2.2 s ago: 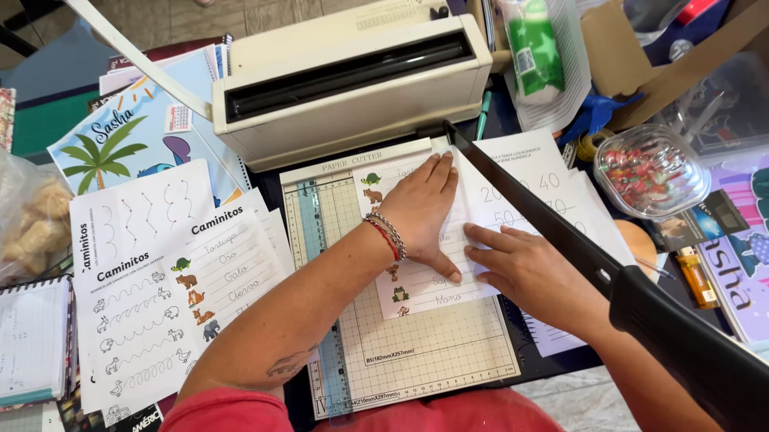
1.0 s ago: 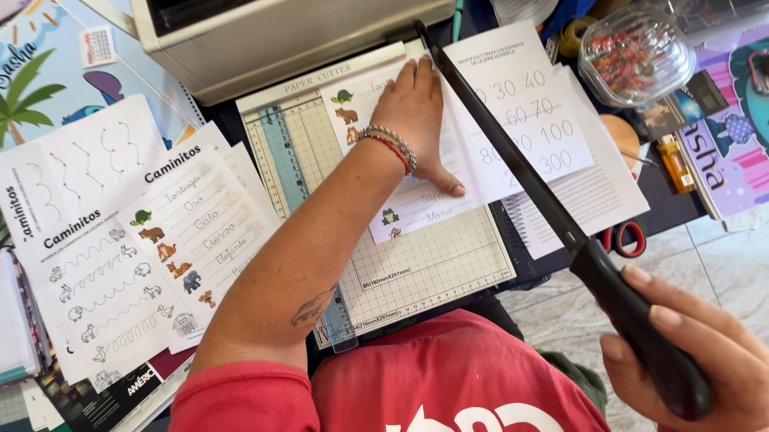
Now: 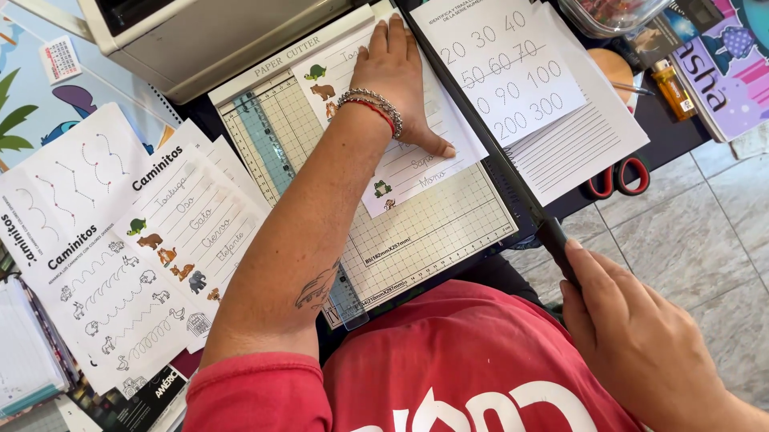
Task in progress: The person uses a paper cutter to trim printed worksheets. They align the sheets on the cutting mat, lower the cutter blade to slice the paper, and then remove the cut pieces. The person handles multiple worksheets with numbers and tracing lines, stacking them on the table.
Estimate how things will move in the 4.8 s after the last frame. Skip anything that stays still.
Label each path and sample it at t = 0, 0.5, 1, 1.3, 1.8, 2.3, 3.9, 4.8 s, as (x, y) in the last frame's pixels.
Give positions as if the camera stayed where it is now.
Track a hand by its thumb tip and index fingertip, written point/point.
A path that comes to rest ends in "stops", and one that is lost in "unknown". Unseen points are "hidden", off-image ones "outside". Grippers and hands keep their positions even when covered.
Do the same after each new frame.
black paper cutter blade arm: (506, 168) (500, 158) (506, 155) (507, 154) (352, 264) stops
animal word-tracing worksheet: (387, 120) (390, 111) (403, 107) (407, 97) (394, 99) (380, 112) outside (222, 424)
number-tracing worksheet: (499, 66) (499, 66) (499, 66) (499, 66) (500, 51) (541, 14) (375, 250) (375, 250)
number-tracing worksheet: hidden hidden hidden hidden hidden hidden (474, 217) (438, 97)
left hand: (452, 162)/(409, 31) (455, 160)/(413, 30) (454, 162)/(409, 31) (450, 160)/(410, 26) (465, 148)/(410, 34) (436, 157)/(404, 80) (400, 316)/(421, 298) (287, 289)/(254, 259)
right hand: (570, 290)/(579, 248) (550, 273)/(556, 221) (541, 269)/(550, 228) (539, 275)/(543, 222) (520, 126)/(508, 106) (630, 79)/(605, 51) (546, 256)/(498, 257) (455, 229)/(452, 181)

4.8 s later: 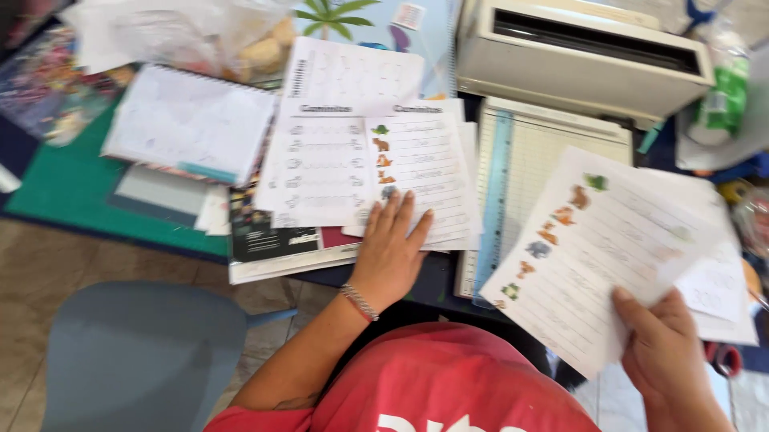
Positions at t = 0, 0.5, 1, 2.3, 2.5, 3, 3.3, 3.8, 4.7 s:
animal word-tracing worksheet: (591, 254) (579, 241) (545, 226) (369, 146) stops
number-tracing worksheet: (679, 204) (616, 183) (463, 242) (417, 219) (451, 231) (469, 214) (493, 191) (528, 201) (510, 236)
Caminitos animal-path double worksheet: (318, 160) (318, 160) (318, 160) (318, 160) (318, 160) (318, 160) (324, 161) (327, 154) (350, 124)
left hand: (424, 252)/(431, 213) (446, 268)/(446, 227) (434, 245)/(437, 226) (359, 238)/(355, 212) (399, 244)/(392, 214) (415, 254)/(402, 216) (327, 215)/(282, 182) (314, 196)/(251, 153) (312, 179)/(307, 162)
right hand: (620, 292)/(629, 263) (601, 285)/(603, 254) (582, 263)/(581, 244) (484, 195)/(442, 196) (465, 231)/(478, 207) (505, 210)/(508, 197) (526, 190)/(531, 179) (561, 205)/(568, 192) (543, 226)/(544, 218)

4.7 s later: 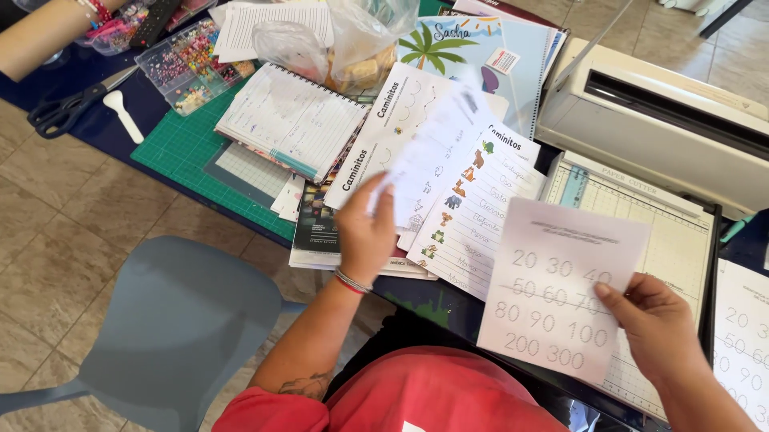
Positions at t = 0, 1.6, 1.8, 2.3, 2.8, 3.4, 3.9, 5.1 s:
number-tracing worksheet: (562, 292) (579, 333) (579, 330) (758, 339) outside (628, 318) (609, 301) (545, 270)
Caminitos animal-path double worksheet: (435, 150) (518, 244) (518, 244) (522, 248) (571, 266) (518, 250) stops
left hand: (390, 191)/(389, 175) (411, 244)/(394, 204) (374, 208)/(347, 178) (461, 309)/(493, 280) (509, 305)/(537, 306) (571, 302)/(570, 272) (549, 292)/(556, 255) (504, 241)/(494, 211)
right hand: (601, 290)/(602, 282) (621, 330)/(614, 321) (621, 329)/(614, 320) outside outside (673, 325)/(682, 320) (648, 302)/(643, 294) (573, 264)/(578, 257)

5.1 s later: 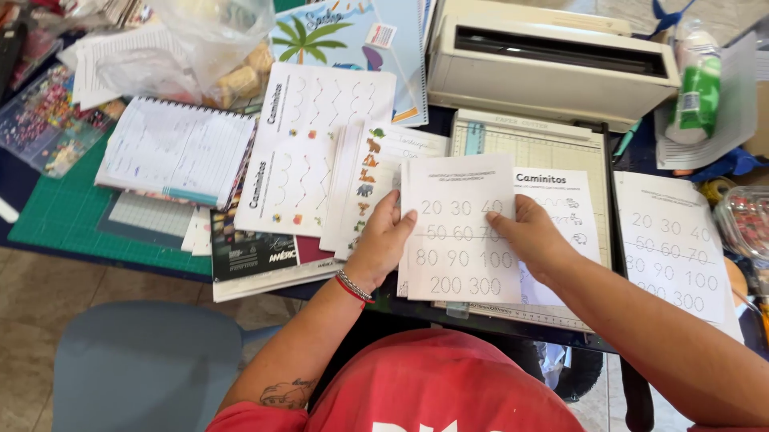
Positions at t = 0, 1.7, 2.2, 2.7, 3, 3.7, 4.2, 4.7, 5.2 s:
black paper cutter blade arm: (619, 262) outside outside stops
number-tracing worksheet: (463, 228) hidden hidden (475, 193) (512, 201) (567, 221) (576, 221) (575, 217) (544, 226)
Caminitos animal-path double worksheet: (529, 234) (529, 234) (560, 205) (510, 208) (581, 235) (652, 244) (680, 246) (677, 246) (638, 258)
right hand: (483, 215)/(489, 206) outside (656, 261)/(670, 231) (655, 265)/(676, 255) (662, 283)/(677, 278) (674, 286)/(701, 275) (684, 283)/(715, 267) (682, 281)/(715, 267) (693, 290)/(738, 255)

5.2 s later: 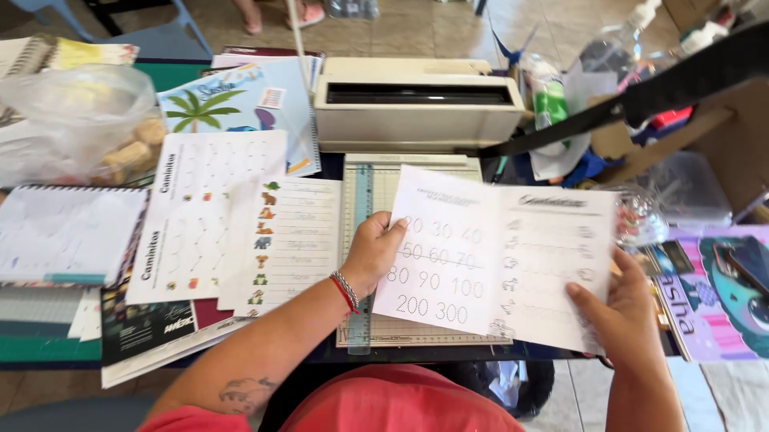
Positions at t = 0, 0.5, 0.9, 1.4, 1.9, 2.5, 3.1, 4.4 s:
number-tracing worksheet: (437, 250) (448, 223) (443, 222) (447, 218) stops
Caminitos animal-path double worksheet: (535, 264) (527, 216) (523, 218) (516, 215) (515, 206) (516, 212) (522, 217) (526, 216)
translucent blue ruler guide: (362, 252) (362, 252) (362, 252) (362, 252) (363, 240) (378, 250) (368, 256) (421, 240)
left hand: (405, 222)/(391, 239) (415, 200)/(418, 209) (411, 207)/(410, 216) (424, 196)/(416, 197) (372, 277)/(368, 213) (409, 288)/(380, 232) (365, 294)/(358, 254) (417, 275)/(408, 234)
right hand: (573, 287)/(605, 247) (578, 240)/(597, 198) (472, 278)/(466, 244) (484, 271)/(459, 248) (487, 272)/(461, 247) (481, 271)/(459, 251) (484, 271)/(462, 251) (467, 277)/(457, 254)

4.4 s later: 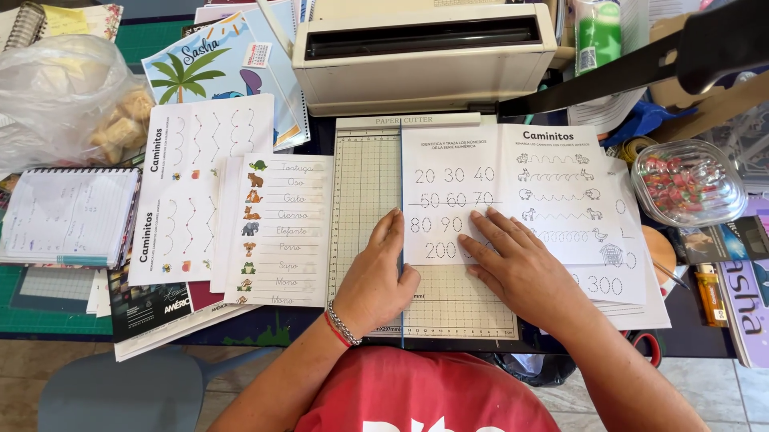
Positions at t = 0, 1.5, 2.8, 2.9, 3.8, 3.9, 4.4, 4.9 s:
right hand: (469, 265)/(458, 238) (478, 241)/(488, 200) (484, 245)/(493, 198) (484, 246)/(493, 199) (483, 249)/(492, 202) stops

